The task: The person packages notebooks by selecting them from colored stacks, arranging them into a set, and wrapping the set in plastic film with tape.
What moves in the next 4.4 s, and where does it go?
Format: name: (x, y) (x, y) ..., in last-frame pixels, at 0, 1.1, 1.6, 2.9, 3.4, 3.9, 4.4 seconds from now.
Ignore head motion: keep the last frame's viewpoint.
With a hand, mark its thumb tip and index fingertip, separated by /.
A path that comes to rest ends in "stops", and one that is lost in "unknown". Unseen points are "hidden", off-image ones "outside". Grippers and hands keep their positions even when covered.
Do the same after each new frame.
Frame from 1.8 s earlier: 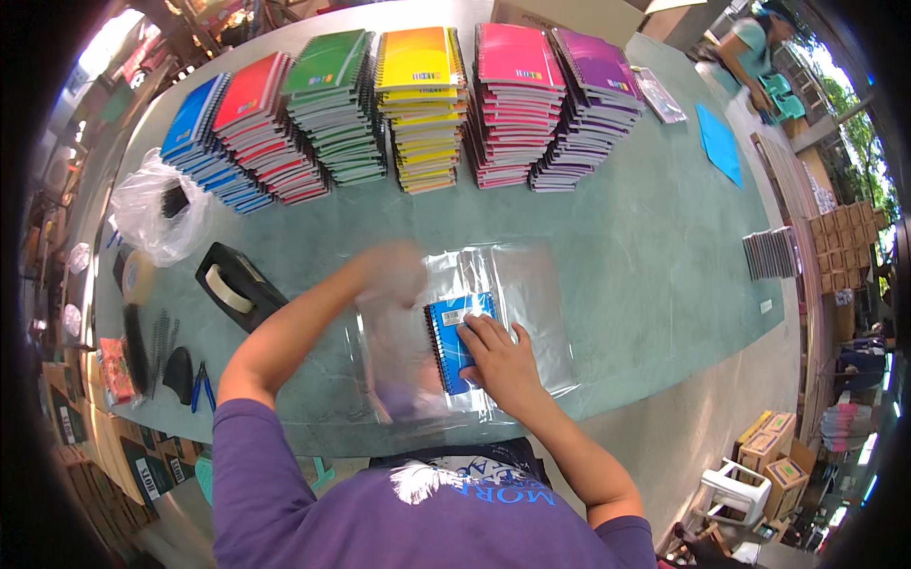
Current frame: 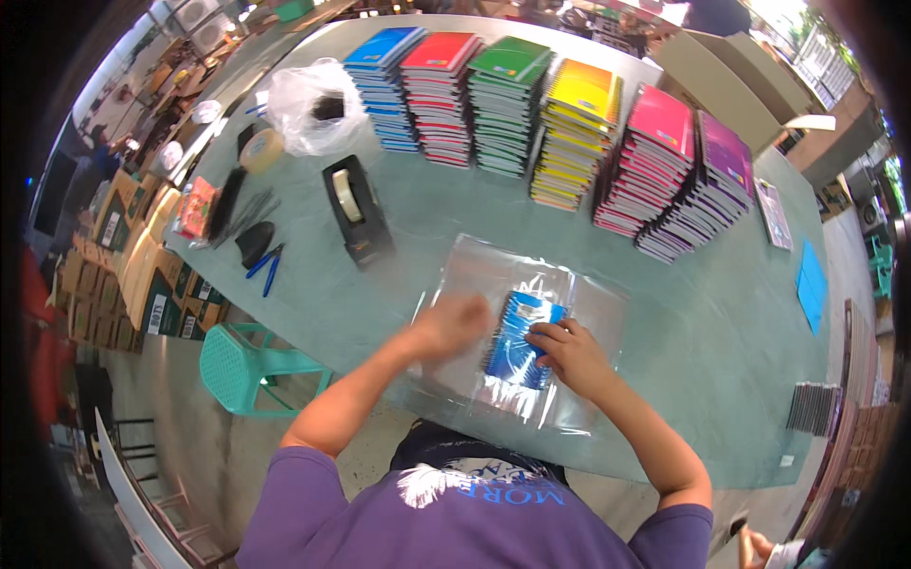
left hand: (466, 317)/(463, 315) (527, 336)/(513, 327) (504, 360)/(488, 303) (516, 340)/(520, 338) (507, 361)/(498, 333) (490, 356)/(505, 340) (416, 285)/(407, 267)
right hand: (534, 364)/(527, 341) (510, 358)/(533, 295) (533, 369)/(566, 337) (518, 374)/(513, 354) (509, 376)/(519, 356) (527, 361)/(520, 340) (516, 376)/(514, 363)

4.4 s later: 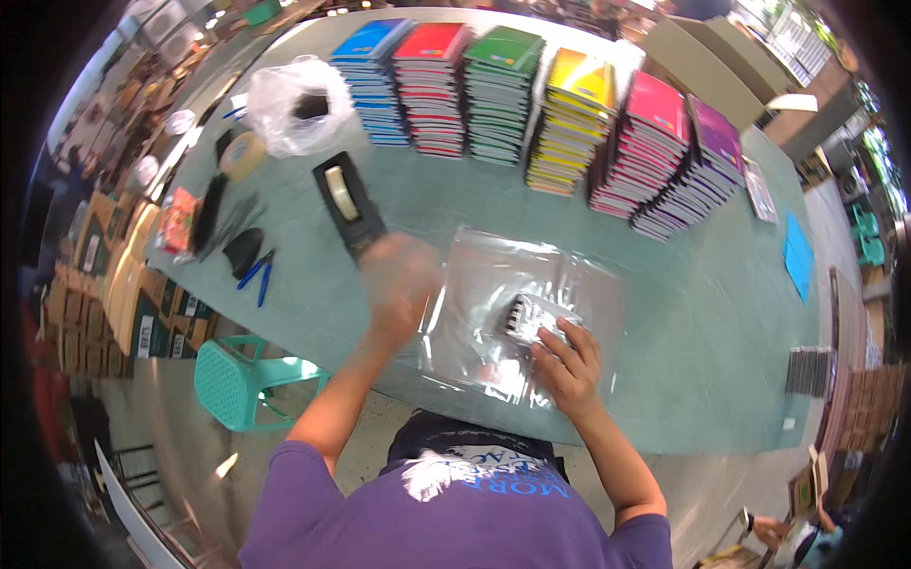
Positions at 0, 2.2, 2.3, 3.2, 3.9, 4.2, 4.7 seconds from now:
bundle of spiral notebooks: (539, 329) (528, 311) stops
clear plastic wrapping sheet: (542, 324) (525, 310) (528, 305) (534, 309) (529, 314) stops
left hand: (426, 278)/(415, 261) (524, 332)/(509, 279) (531, 313)/(522, 285) (480, 357)/(517, 351) (514, 294)/(527, 278) (508, 303)/(521, 271) (524, 335)/(522, 287)
right hand: (534, 361)/(532, 348) (528, 342)/(548, 289) (529, 312)/(535, 283) (536, 354)/(535, 324) (538, 352)/(535, 331) (538, 350)/(534, 332) (533, 340)/(538, 326)

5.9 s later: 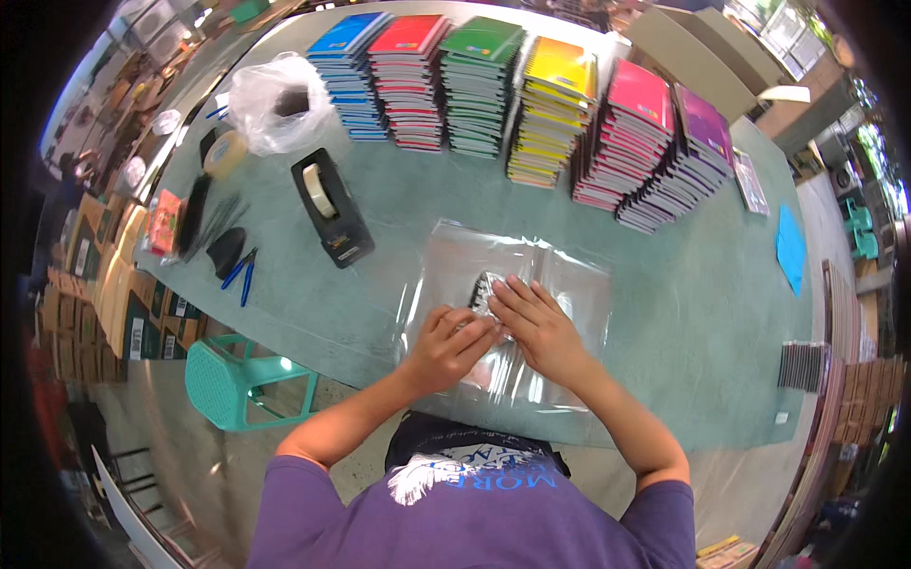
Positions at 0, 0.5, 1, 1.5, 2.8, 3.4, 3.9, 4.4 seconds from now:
bundle of spiral notebooks: (501, 304) (496, 322) (513, 329) (519, 310) (828, 370) (837, 388) (837, 365) (837, 365)
clear plastic wrapping sheet: (501, 304) (514, 305) (510, 304) (515, 300) (821, 369) (834, 388) hidden hidden
left hand: (478, 343)/(485, 327) (331, 217)/(335, 233) (470, 323)/(471, 335) (486, 329)/(468, 291) (651, 407)/(664, 398) (494, 135)/(498, 109) (350, 69)/(349, 61) (372, 67)/(369, 50)
right hand: (510, 335)/(495, 301) (508, 339)/(495, 307) (515, 330)/(498, 301) (514, 298)/(538, 263) (809, 380)/(829, 373) (796, 388)/(810, 376) (535, 204)/(520, 201) (438, 138)/(428, 143)

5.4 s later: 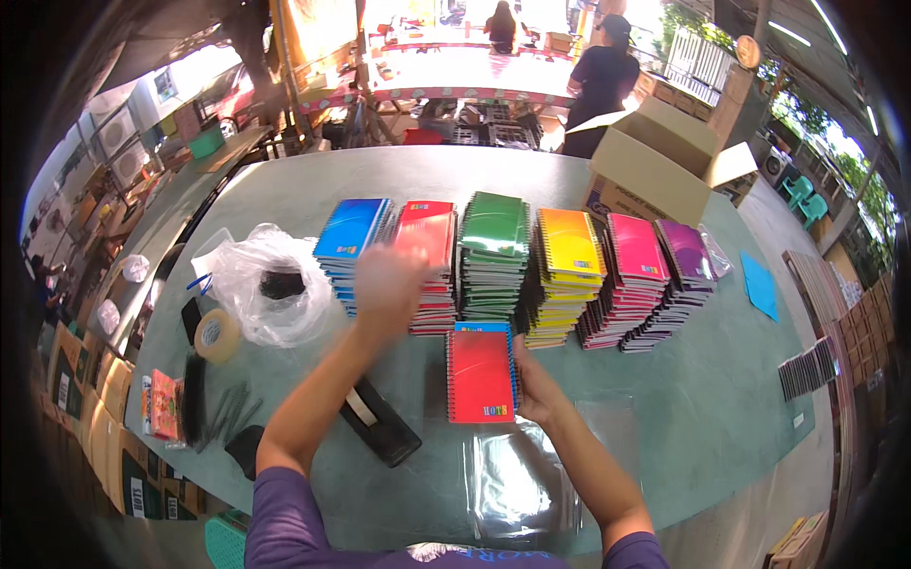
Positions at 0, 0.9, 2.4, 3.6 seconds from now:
bundle of spiral notebooks: (481, 374) (516, 377) (651, 401) (668, 402)
left hand: (428, 284)/(431, 263) (515, 286)/(509, 259) (647, 400)/(654, 386) (706, 317)/(702, 302)
right hand: (503, 353)/(483, 357) (533, 380)/(517, 368) (668, 388)/(642, 383) (687, 389)/(664, 382)

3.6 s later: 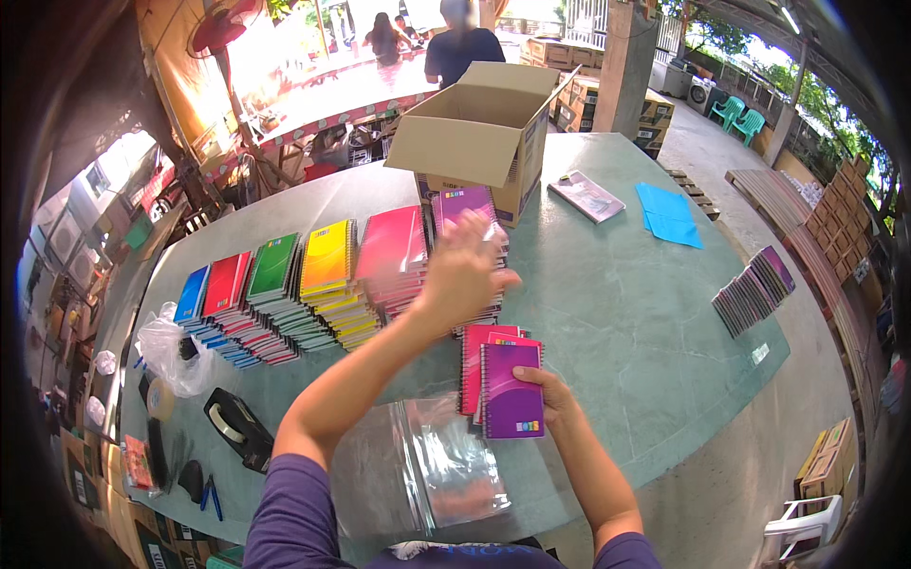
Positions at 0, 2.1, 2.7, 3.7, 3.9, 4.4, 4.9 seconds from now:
bundle of spiral notebooks: (505, 384) (430, 479) (414, 454) (415, 464) (415, 462) (412, 468) (411, 470)
clear plastic wrapping sheet: (420, 467) (420, 467) (420, 467) (420, 467) (418, 464) (406, 465) (389, 469)
left hand: (507, 281)/(494, 265) (427, 492)/(396, 458) (422, 486)/(408, 457) (424, 494)/(407, 464) (423, 492)/(409, 465) (405, 447)/(392, 426) (357, 469)/(350, 456)
right hand: (522, 366)/(499, 363) (420, 496)/(435, 452) (409, 456)/(445, 450) (498, 448)/(499, 474) (474, 459)/(482, 473) (411, 486)/(425, 488) (418, 497)/(410, 477)

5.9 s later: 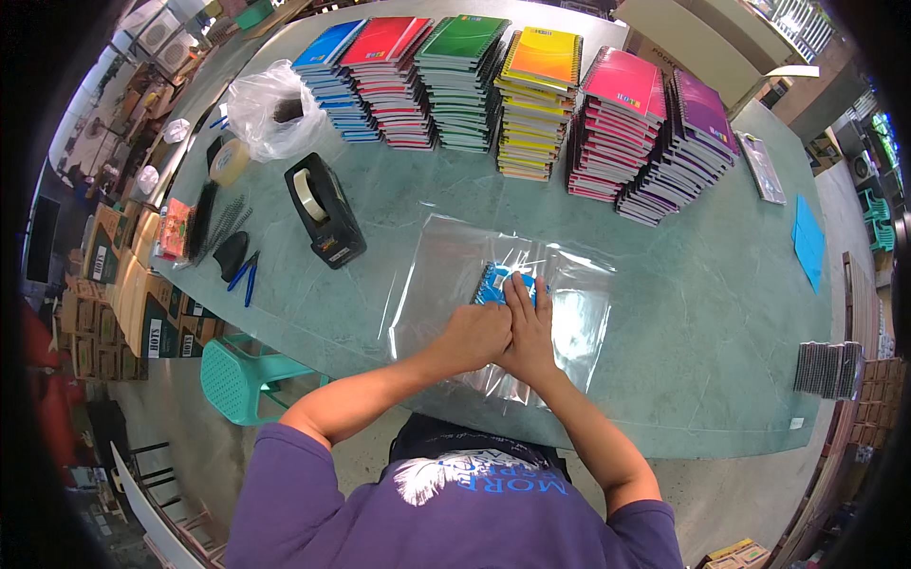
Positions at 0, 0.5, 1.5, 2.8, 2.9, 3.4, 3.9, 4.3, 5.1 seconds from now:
left hand: (504, 333)/(495, 325) (496, 330)/(486, 321) (335, 269)/(337, 276) (493, 354)/(492, 280) (491, 348)/(485, 275) (448, 295)/(476, 286) (469, 308)/(488, 300) (472, 336)/(472, 321) (461, 340)/(478, 321)
right hand: (476, 352)/(505, 286) (516, 272)/(515, 229) (510, 333)/(517, 282) (483, 323)/(519, 293) (484, 324)/(523, 294) (502, 345)/(495, 321) (492, 354)/(488, 325) (495, 338)/(495, 307) (501, 360)/(493, 331)

